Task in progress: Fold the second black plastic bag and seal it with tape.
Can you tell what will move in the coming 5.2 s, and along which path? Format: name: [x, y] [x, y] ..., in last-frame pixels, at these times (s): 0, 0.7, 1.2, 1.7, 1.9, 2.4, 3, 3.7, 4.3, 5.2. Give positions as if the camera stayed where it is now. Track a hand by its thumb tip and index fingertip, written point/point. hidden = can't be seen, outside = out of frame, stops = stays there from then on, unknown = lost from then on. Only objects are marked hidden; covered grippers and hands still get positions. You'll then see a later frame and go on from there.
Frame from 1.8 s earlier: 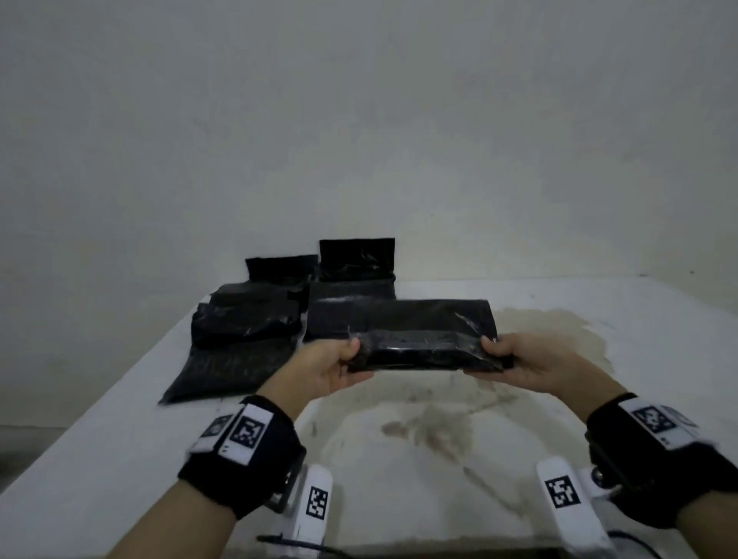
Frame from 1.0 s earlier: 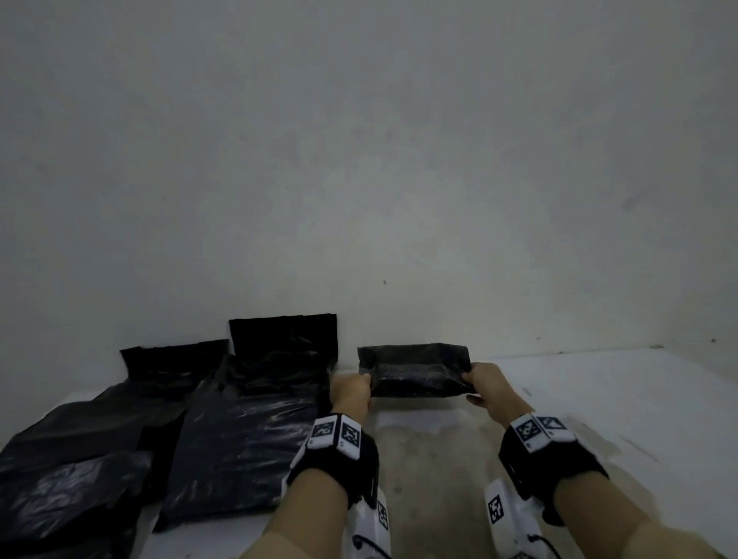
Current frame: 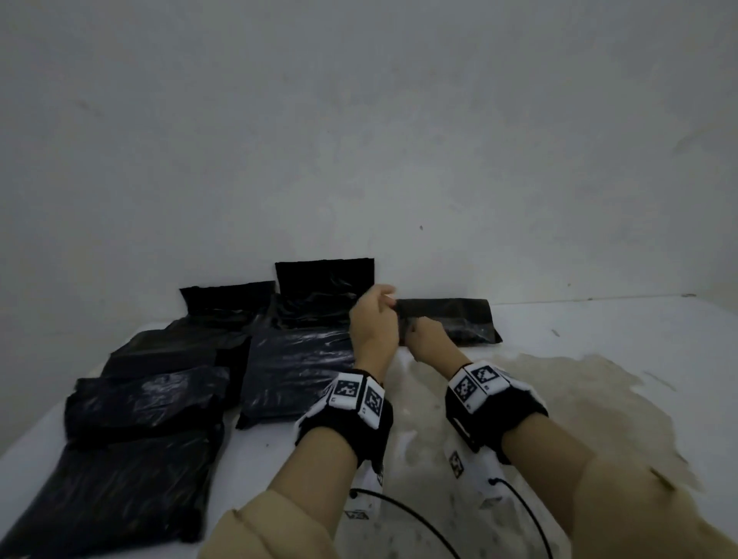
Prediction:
flat black plastic bag: [297, 371] [327, 367] outside outside outside outside outside outside outside outside
left hand: [376, 308]/[392, 291] [260, 341]/[240, 337] outside outside outside outside [30, 552]/outside outside [90, 511]/[105, 493] outside
right hand: [410, 336]/[411, 348] [357, 332]/[379, 339] outside outside outside outside [376, 502]/[368, 542] [251, 548]/[257, 531] [304, 479]/[299, 471] [325, 528]/[327, 519]

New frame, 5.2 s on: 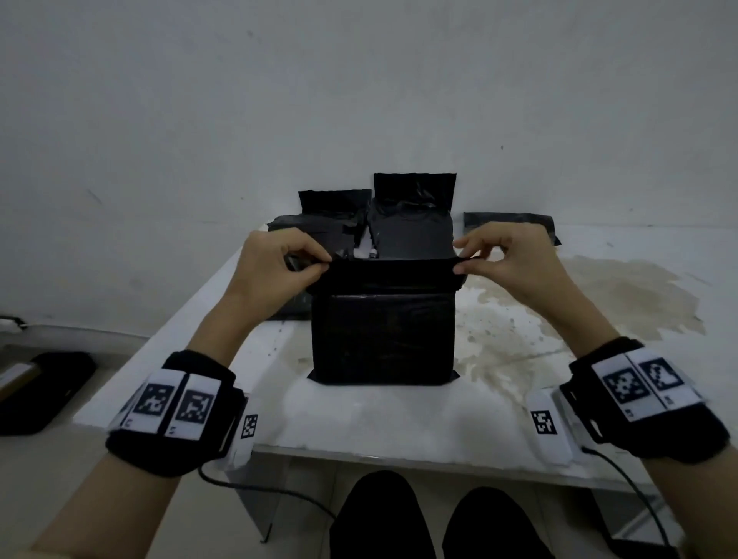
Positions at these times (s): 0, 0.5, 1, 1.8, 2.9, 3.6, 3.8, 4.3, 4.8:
flat black plastic bag: [384, 325] [385, 328] [392, 359] [402, 390] [397, 385] [399, 385] [399, 386] [414, 387] [394, 386]
left hand: [324, 267]/[329, 256] [336, 294]/[343, 291] [331, 327]/[346, 328] [334, 367]/[343, 366] [360, 354]/[347, 350] [397, 388]/[395, 386] [391, 389]/[388, 382] [411, 362]/[411, 329] [339, 376]/[326, 340]
right hand: [454, 271]/[459, 261] [453, 290]/[449, 296] [466, 332]/[459, 335] [452, 344]/[493, 387] [463, 391]/[428, 379] [411, 371]/[418, 346] [424, 377]/[437, 346] [430, 381]/[436, 348] [431, 375]/[436, 343]

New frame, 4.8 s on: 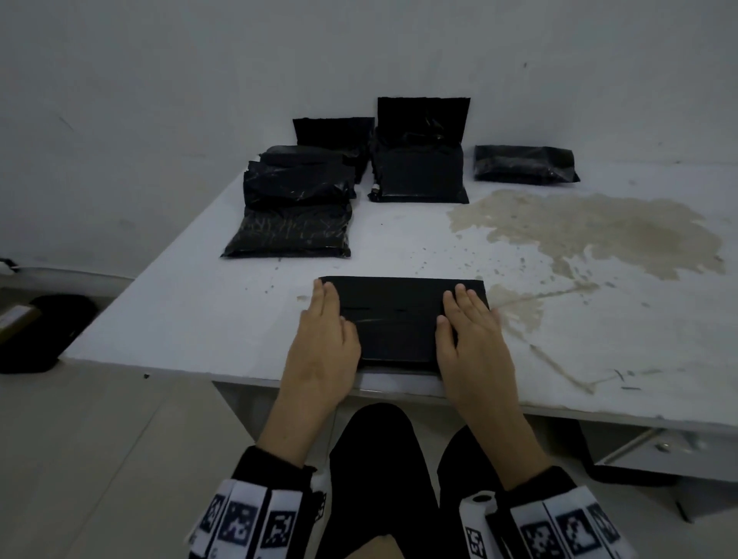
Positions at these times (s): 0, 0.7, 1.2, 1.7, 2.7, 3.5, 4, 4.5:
flat black plastic bag: [399, 323] [412, 325] [421, 299] [394, 293] stops
left hand: [342, 312]/[327, 275] [445, 362]/[411, 289] [460, 337]/[417, 268] [428, 312]/[383, 296] [427, 312]/[386, 283] stops
right hand: [439, 312]/[444, 280] [451, 316]/[459, 285] [672, 327]/[642, 320] [539, 301]/[493, 282] [537, 314]/[482, 322] [553, 321]/[521, 327] [539, 317]/[508, 311] [546, 323]/[513, 299]

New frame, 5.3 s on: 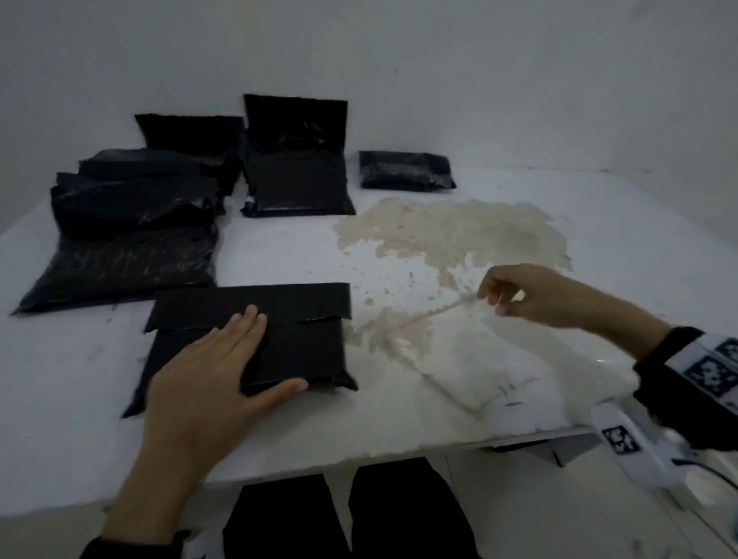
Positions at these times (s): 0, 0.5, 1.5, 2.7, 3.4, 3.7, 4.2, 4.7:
flat black plastic bag: [265, 340] [318, 329] [327, 323] [328, 324] [330, 325] [328, 327] [332, 328] [333, 334]
left hand: [304, 366]/[261, 332] [362, 365]/[301, 308] [376, 353]/[314, 307] [370, 349]/[312, 321] [370, 346]/[312, 320] [369, 348]/[313, 317] [376, 351]/[322, 327] [381, 369]/[333, 297]
right hand: [496, 311]/[480, 300] [564, 341]/[526, 315] [538, 348]/[545, 335] [551, 337]/[533, 314] [566, 322]/[549, 332] [563, 323]/[550, 325] [539, 338]/[546, 339] [533, 310]/[545, 318]

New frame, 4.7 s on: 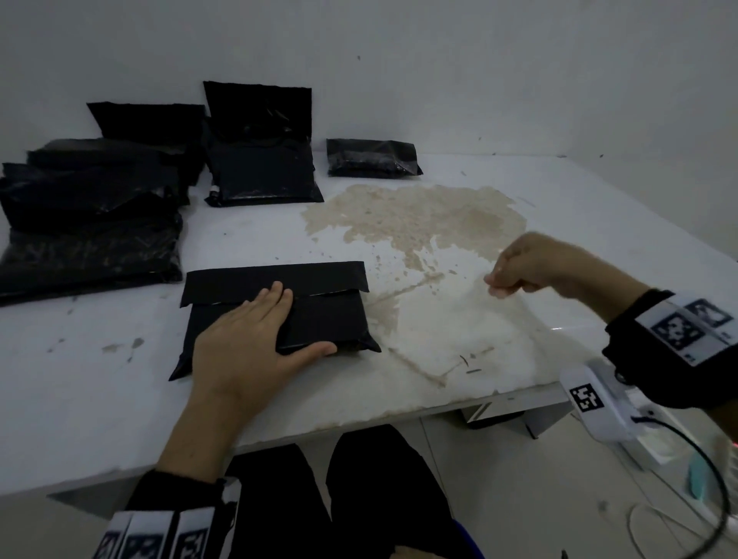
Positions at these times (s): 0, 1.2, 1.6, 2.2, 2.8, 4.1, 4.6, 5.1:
flat black plastic bag: [291, 313] [292, 313] [282, 324] [284, 360] [252, 384] stops
strip of clear tape: [540, 323] [271, 182] [302, 240] [328, 289] [234, 349] [244, 345] [238, 350] [246, 354]
left hand: [336, 341]/[294, 280] [267, 290]/[284, 279] [268, 271]/[301, 316] [265, 320]/[264, 369] [89, 376]/[123, 381] [118, 342]/[125, 361] [117, 344]/[119, 357] [131, 352]/[138, 361]
right hand: [486, 284]/[496, 291] [251, 78]/[271, 105] [329, 146]/[341, 157] [384, 199]/[410, 224] [344, 290]/[355, 299] [346, 313]/[364, 303] [335, 319]/[368, 311] [340, 321]/[366, 317]

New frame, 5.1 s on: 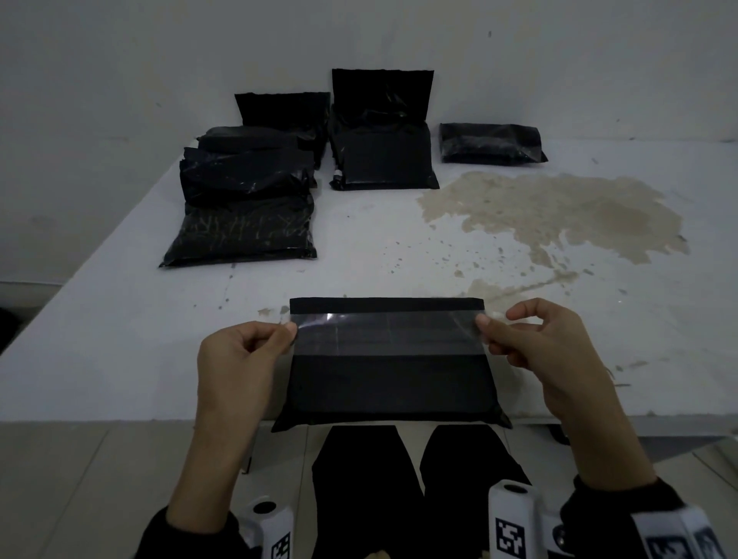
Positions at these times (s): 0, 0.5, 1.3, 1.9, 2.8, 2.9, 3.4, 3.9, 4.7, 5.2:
left hand: [294, 318]/[302, 327] [286, 320]/[298, 343] [282, 321]/[299, 347] [294, 322]/[281, 282] [361, 366]/[339, 365] [358, 365]/[326, 361] [379, 326]/[316, 360] [385, 320]/[310, 351] [329, 303]/[306, 346] [354, 331]/[312, 336]
right hand: [477, 312]/[506, 311] [479, 317]/[502, 320] [484, 316]/[495, 328] [537, 307]/[503, 302] [427, 351]/[441, 311] [429, 349]/[444, 312] [424, 350]/[489, 290] [392, 329]/[443, 318] [442, 313]/[458, 291] [391, 338]/[450, 301]

